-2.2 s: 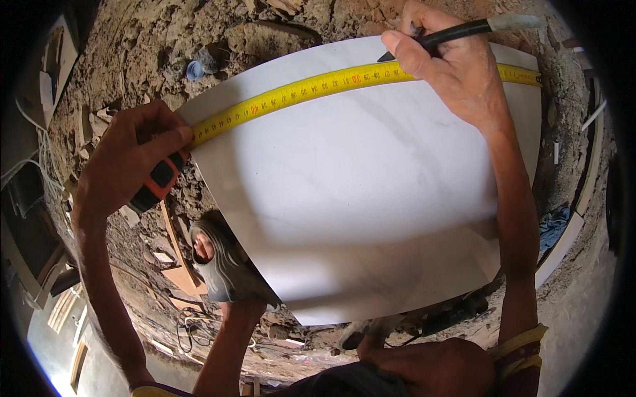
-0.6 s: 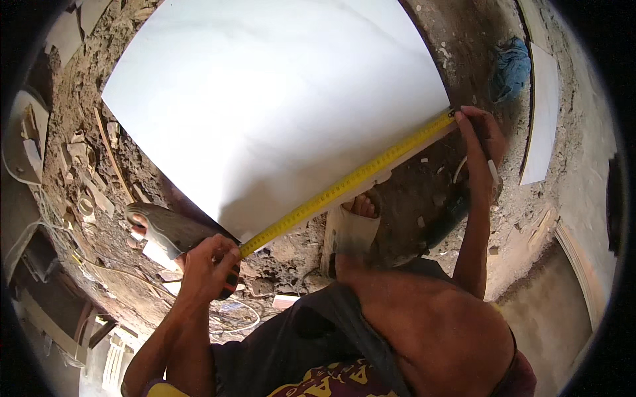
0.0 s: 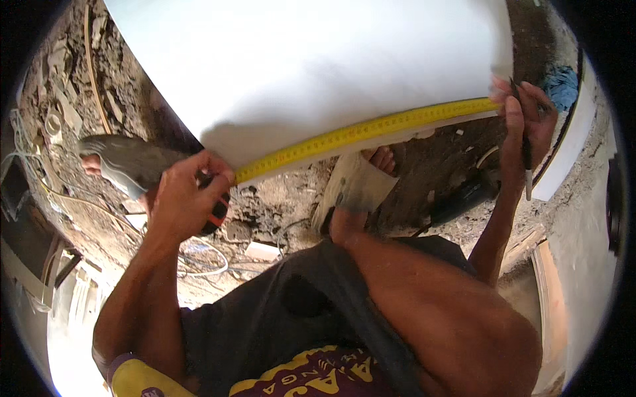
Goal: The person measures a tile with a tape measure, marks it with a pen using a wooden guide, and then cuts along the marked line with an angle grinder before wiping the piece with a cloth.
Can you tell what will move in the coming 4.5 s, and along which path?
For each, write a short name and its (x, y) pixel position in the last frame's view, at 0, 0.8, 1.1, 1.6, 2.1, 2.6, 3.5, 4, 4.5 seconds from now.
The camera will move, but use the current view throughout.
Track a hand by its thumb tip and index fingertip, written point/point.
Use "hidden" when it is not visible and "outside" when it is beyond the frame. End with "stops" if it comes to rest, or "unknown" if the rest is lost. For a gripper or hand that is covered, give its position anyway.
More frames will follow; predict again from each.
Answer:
orange and black tape measure: (212, 206) (205, 206) (205, 205) (204, 205) (205, 207) (206, 206) (206, 209) (197, 226) (201, 205)
black marker pen with white cap: (524, 139) (432, 119) (433, 109) (431, 107) (428, 109) (434, 105) (427, 109) (477, 121) (538, 122)
left hand: (228, 176)/(222, 175) (224, 169)/(216, 170) (223, 170)/(215, 173) (223, 170)/(213, 170) (222, 170)/(213, 169) (223, 170)/(217, 171) (224, 168)/(217, 171) (223, 192)/(217, 194) (224, 214)/(221, 126)
right hand: (517, 96)/(514, 79) (375, 110)/(394, 111) (381, 104)/(393, 105) (376, 104)/(391, 106) (371, 106)/(389, 107) (381, 97)/(401, 106) (369, 105)/(392, 107) (435, 89)/(436, 81) (509, 66)/(524, 62)

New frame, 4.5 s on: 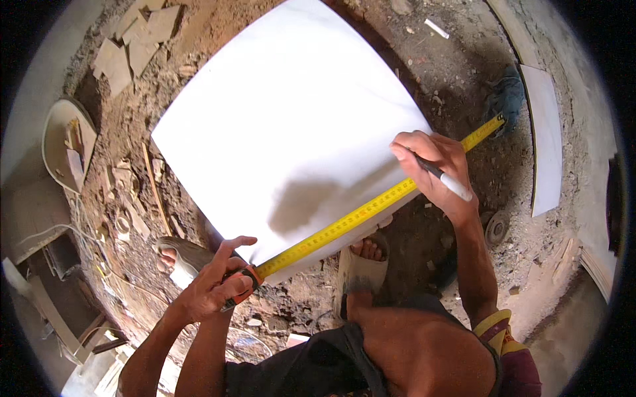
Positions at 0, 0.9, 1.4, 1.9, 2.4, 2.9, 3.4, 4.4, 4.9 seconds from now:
orange and black tape measure: (241, 282) (154, 281) (155, 264) stops
black marker pen with white cap: (435, 173) (364, 114) (313, 169) (319, 253) (372, 272) (373, 272) (365, 267) (363, 274) (370, 267)
long thin wooden strip: (155, 191) (155, 191) (159, 187) (133, 203) (250, 158) (272, 183) (277, 176) (286, 180) (308, 184)
left hand: (251, 282)/(250, 242) (151, 270)/(134, 267) (174, 213)/(162, 211) (138, 197)/(141, 198) (275, 167)/(266, 173) (187, 123)/(181, 112) (208, 76)/(199, 65) (210, 69)/(209, 66) unknown
right hand: (395, 151)/(400, 141) (328, 91)/(314, 85) (295, 151)/(282, 141) (300, 261)/(291, 243) (356, 264)/(355, 255) (357, 273)/(351, 259) (350, 265)/(348, 252) (344, 268)/(346, 258) (350, 256)/(359, 247)

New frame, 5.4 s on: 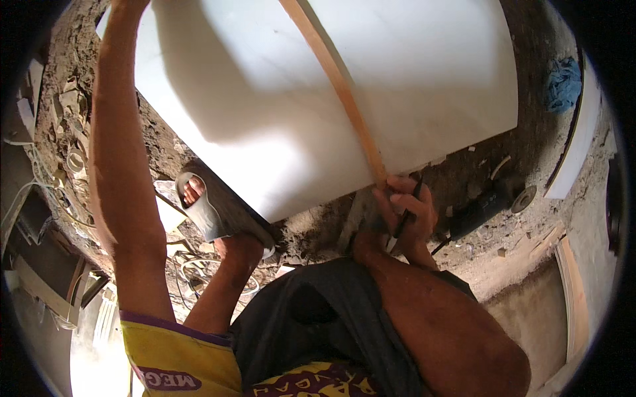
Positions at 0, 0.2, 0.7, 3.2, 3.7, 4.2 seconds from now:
long thin wooden strip: (340, 84) (303, 38) outside (343, 93) (328, 76) (291, 9)
right hand: (375, 195)/(398, 196) (374, 198)/(395, 199) (380, 201)/(397, 189) (385, 197)/(401, 197) (393, 204)/(401, 196) (392, 209)/(399, 206)

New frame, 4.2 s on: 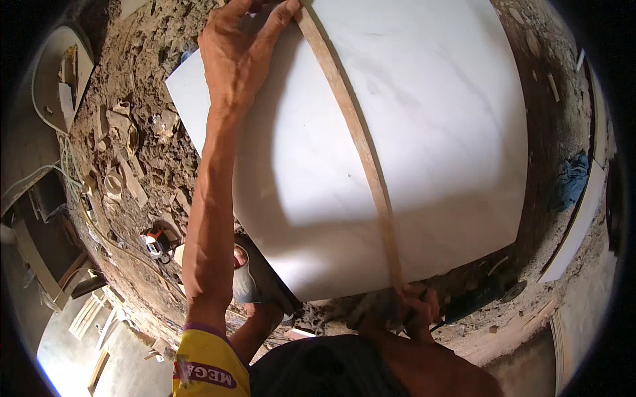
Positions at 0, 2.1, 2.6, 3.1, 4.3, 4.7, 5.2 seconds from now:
long thin wooden strip: (362, 141) (375, 202) (380, 205) (377, 199) (363, 150) (374, 172) (387, 192)

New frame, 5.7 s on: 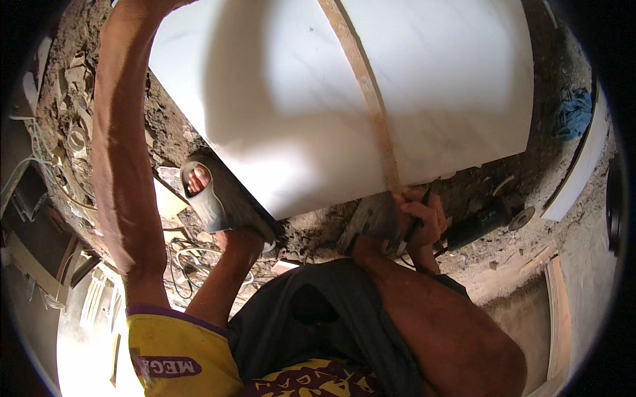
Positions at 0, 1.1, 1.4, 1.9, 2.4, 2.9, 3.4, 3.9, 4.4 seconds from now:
black marker pen with white cap: (414, 220) (486, 154) hidden hidden hidden outside (426, 176) (433, 245) (469, 227)
long thin wooden strip: (369, 84) (350, 26) (351, 21) (353, 18) (354, 23) (355, 49) (377, 106) (374, 98) (349, 39)
right hand: (396, 201)/(406, 204) (466, 144)/(463, 137) unknown

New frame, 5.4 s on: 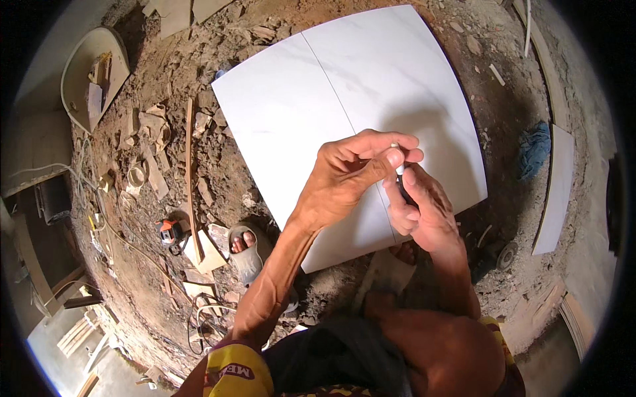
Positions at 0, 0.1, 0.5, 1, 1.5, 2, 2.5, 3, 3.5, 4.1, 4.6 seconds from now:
large white marble-look tile: (353, 129) (353, 129) (353, 129) (353, 129) (353, 129) (353, 129) (374, 127) (351, 150) (380, 143) hidden hidden
black marker pen with white cap: (400, 179) (408, 181) (499, 175) (486, 161) (447, 173) hidden hidden hidden hidden hidden hidden
left hand: (400, 156)/(412, 144) (402, 153)/(412, 144) (399, 125)/(408, 128) (425, 133)/(429, 138) (442, 146)/(432, 143) (424, 140)/(414, 133) (266, 202)/(280, 204) (243, 198)/(250, 199) (127, 178)/(154, 160) outside/(189, 392) outside
right hand: (411, 166)/(389, 186) (411, 169)/(395, 183) (527, 181)/(518, 165) (516, 170)/(510, 159) (451, 190)/(454, 180) (511, 153)/(508, 153) (451, 77)/(451, 81) (468, 86)/(465, 92) (503, 65)/(492, 75) outside unknown

